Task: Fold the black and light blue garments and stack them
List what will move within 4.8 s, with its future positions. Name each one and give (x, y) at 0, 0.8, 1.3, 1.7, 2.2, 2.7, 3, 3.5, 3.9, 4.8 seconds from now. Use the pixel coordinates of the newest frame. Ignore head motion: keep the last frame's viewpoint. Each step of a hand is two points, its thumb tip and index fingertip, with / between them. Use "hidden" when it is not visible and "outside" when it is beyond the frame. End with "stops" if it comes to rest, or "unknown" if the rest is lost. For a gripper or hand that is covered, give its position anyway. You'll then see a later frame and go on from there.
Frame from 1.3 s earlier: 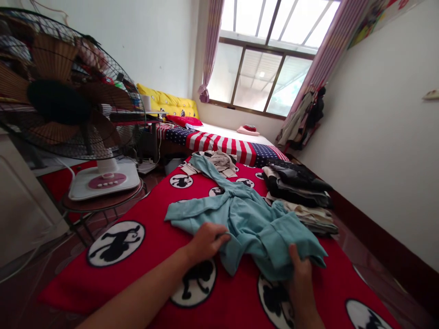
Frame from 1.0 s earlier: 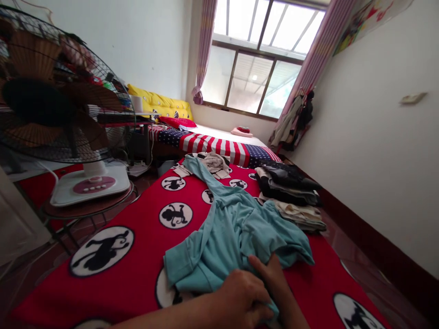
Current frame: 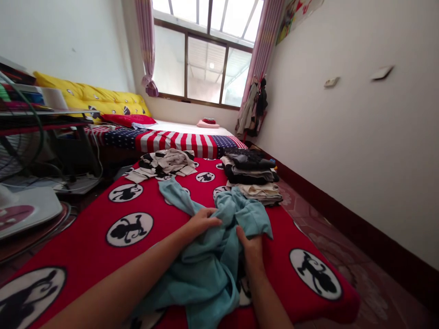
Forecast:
light blue hoodie: (213, 247) (208, 263) (172, 199) (172, 205) (165, 203) (193, 217) (185, 241) (177, 250) (197, 233) (180, 225)
left hand: (220, 223)/(223, 222) (230, 237)/(230, 216) (150, 161)/(124, 154) (155, 211)/(157, 203) (165, 224)/(170, 224) (155, 232)/(151, 233) (123, 287)/(100, 302) (117, 243)/(131, 228) (109, 169)/(113, 164) (96, 208)/(99, 202)
right hand: (239, 225)/(253, 213) (235, 240)/(232, 229) (248, 224)/(245, 219) (205, 243)/(209, 229) (189, 252)/(182, 233) (271, 247)/(260, 235) (254, 229)/(245, 219) (228, 229)/(225, 224) (240, 186)/(238, 183) (248, 229)/(251, 209)

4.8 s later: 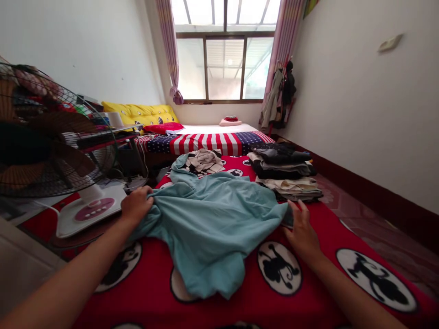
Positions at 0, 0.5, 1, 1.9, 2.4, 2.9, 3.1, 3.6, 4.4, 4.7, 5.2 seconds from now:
light blue hoodie: (216, 218) (215, 213) (209, 202) (214, 214) (212, 218) (223, 235) (217, 236) (216, 232) (220, 226) stops
left hand: (154, 200)/(155, 196) (197, 295)/(214, 259) (187, 205)/(190, 205) (189, 261)/(202, 246) (174, 257)/(177, 262) (182, 244)/(181, 247) (188, 194)/(185, 189) (190, 191)/(188, 192) (197, 189)/(192, 182) (194, 203)/(192, 195) (193, 227)/(190, 215)
right hand: (284, 225)/(285, 204) (285, 212)/(283, 211) (246, 231)/(242, 230) (278, 218)/(284, 223) (275, 215)/(269, 214) (323, 238)/(317, 238) (278, 199)/(276, 198) (248, 190)/(247, 188) (239, 183)/(242, 178) (241, 192)/(244, 184) (244, 212)/(246, 200)

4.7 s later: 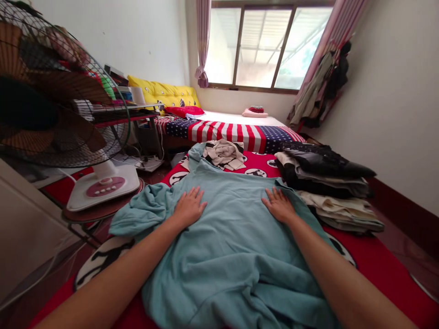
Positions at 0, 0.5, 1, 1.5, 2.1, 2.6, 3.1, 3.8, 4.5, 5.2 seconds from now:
light blue hoodie: (233, 228) (233, 233) (232, 229) (231, 232) (230, 236) (229, 233) (226, 236) (255, 235) (258, 244) (263, 247)
left hand: (206, 201)/(205, 191) (201, 232)/(200, 216) (192, 226)/(196, 214) (195, 231)/(195, 214) (190, 221)/(193, 217) (189, 216)/(190, 217) (152, 214)/(118, 206) (303, 284)/(306, 267) (236, 226)/(238, 213) (260, 229)/(264, 222)
right hand: (263, 198)/(267, 189) (265, 226)/(268, 211) (267, 228)/(268, 217) (266, 229)/(267, 218) (265, 230)/(265, 222) (265, 229)/(264, 221) (266, 229)/(265, 222) (296, 217)/(282, 214) (291, 215)/(279, 213) (284, 218)/(278, 217)

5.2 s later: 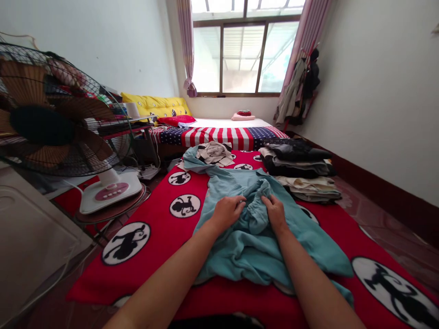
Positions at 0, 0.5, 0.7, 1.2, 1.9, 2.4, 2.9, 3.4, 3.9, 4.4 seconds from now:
light blue hoodie: (248, 219) (250, 221) (246, 218) (234, 219) (223, 218) (223, 221) (222, 223) (225, 212) (216, 214) (213, 213)
left hand: (243, 204)/(247, 200) (250, 216)/(250, 215) (264, 214)/(251, 190) (181, 179)/(181, 172) (191, 214)/(184, 214) unknown
right hand: (262, 195)/(259, 196) (269, 192)/(266, 186) (265, 191)/(250, 191) (272, 190)/(250, 192) (265, 192)/(246, 197) (259, 194)/(242, 202) (256, 195)/(241, 203) (254, 197)/(243, 205) (254, 198)/(244, 205) (251, 200)/(245, 206)

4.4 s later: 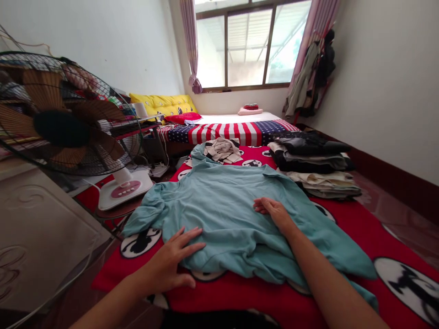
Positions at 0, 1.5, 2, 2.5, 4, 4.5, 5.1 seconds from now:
light blue hoodie: (223, 210) (223, 197) (228, 198) (227, 216) (226, 213) (230, 215) (232, 210)
left hand: (195, 279)/(205, 244) (189, 218)/(186, 207) (165, 220)/(169, 220) (173, 238)/(176, 236) (209, 174)/(205, 168) (206, 181)/(200, 175) (206, 200)/(203, 189)
right hand: (262, 197)/(255, 203) (314, 237)/(312, 220) (378, 252)/(359, 239) (377, 267)/(360, 261) (243, 174)/(246, 168) (245, 175)/(250, 170) (257, 196)/(258, 187)

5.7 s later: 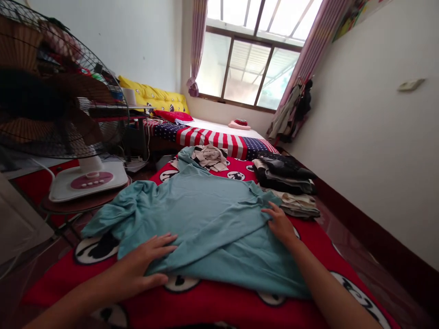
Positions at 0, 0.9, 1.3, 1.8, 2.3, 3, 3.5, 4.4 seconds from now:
light blue hoodie: (206, 221) (209, 224) (214, 225) (206, 213) (209, 214) (208, 210) (213, 213) (214, 213)
left hand: (167, 277)/(180, 249) (168, 222)/(166, 218) (161, 272)/(167, 260) unknown
right hand: (272, 223)/(261, 214) (260, 293)/(251, 258) (296, 293)/(292, 281) (310, 250)/(311, 248) (282, 220)/(286, 217) (290, 230)/(289, 227) (252, 220)/(249, 219) (185, 222)/(180, 222)

